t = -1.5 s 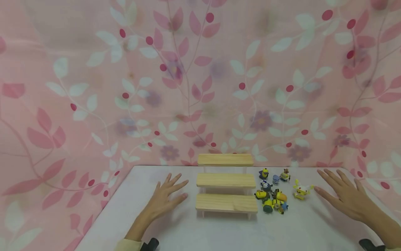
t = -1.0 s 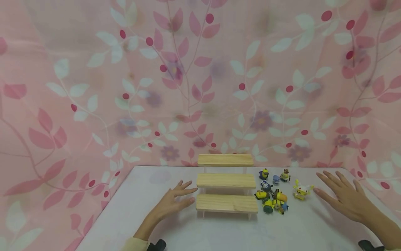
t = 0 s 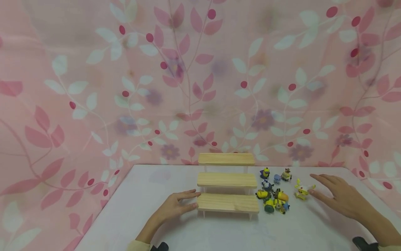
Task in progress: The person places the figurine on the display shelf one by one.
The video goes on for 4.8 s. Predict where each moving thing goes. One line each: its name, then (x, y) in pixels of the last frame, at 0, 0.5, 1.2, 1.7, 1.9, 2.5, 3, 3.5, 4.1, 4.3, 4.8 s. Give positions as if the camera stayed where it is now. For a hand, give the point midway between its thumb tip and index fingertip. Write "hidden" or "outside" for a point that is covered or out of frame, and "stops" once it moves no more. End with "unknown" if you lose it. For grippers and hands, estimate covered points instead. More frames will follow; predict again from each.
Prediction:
white and yellow Pikachu figurine: (303, 192) (303, 192) (303, 192) (301, 192) (300, 191) (296, 204) (296, 204) (296, 204) (296, 205) (296, 206) (295, 202)
right hand: (311, 186) (305, 188) (303, 194) (301, 196) (299, 194) (293, 194) (296, 198) (296, 197) (299, 204) (297, 204) (295, 201)

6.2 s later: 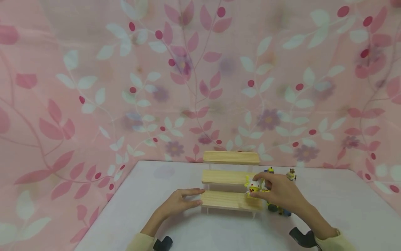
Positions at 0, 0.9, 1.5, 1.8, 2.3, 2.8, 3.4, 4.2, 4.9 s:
white and yellow Pikachu figurine: (254, 188) (223, 188) (211, 190) (210, 191) (210, 191) (210, 192) stops
right hand: (251, 191) (220, 191) (209, 193) (207, 195) (207, 194) (208, 194) (207, 196) (207, 194) (228, 190)

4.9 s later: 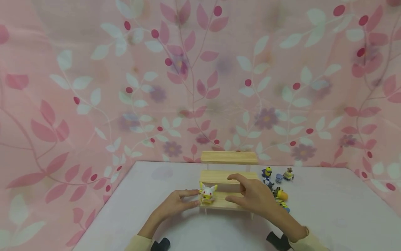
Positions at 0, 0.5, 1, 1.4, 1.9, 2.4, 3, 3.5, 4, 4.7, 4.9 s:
minion figurine in green outfit: (271, 207) (271, 207) (271, 207) (271, 207) (271, 207) (271, 207) (269, 204) (271, 205) (272, 203) (265, 194) (260, 194)
right hand: (226, 191) (237, 191) (251, 191) (258, 192) (265, 195) (267, 201) (268, 206) (268, 209) (269, 207) (262, 198) (256, 196)

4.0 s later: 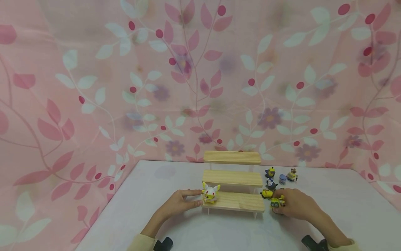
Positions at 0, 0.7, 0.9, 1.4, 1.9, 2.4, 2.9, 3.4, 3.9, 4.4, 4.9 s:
minion figurine in green outfit: (276, 203) (269, 194) (264, 194) (250, 193) (239, 193) (232, 196) stops
right hand: (273, 207) (265, 199) (260, 196) (246, 196) (235, 196) (228, 198) (228, 200) (229, 201) (235, 200) (247, 200) (260, 202)

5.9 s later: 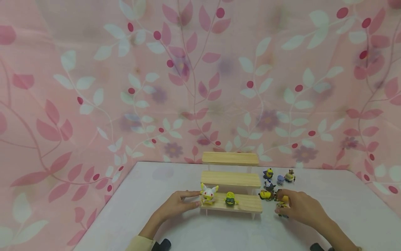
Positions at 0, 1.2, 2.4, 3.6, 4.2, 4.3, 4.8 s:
minion figurine in blue overalls with guitar: (283, 210) (282, 209) (269, 191) (251, 197) stops
right hand: (276, 209) (280, 211) (265, 193) (248, 198) (249, 201) (249, 201) (252, 201)

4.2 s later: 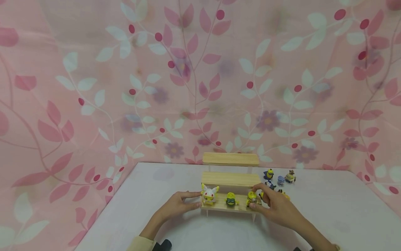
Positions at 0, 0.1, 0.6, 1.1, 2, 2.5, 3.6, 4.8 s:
right hand: (249, 201) (249, 201) (253, 202) (261, 200) (264, 200) (264, 201) (265, 201) (270, 197)

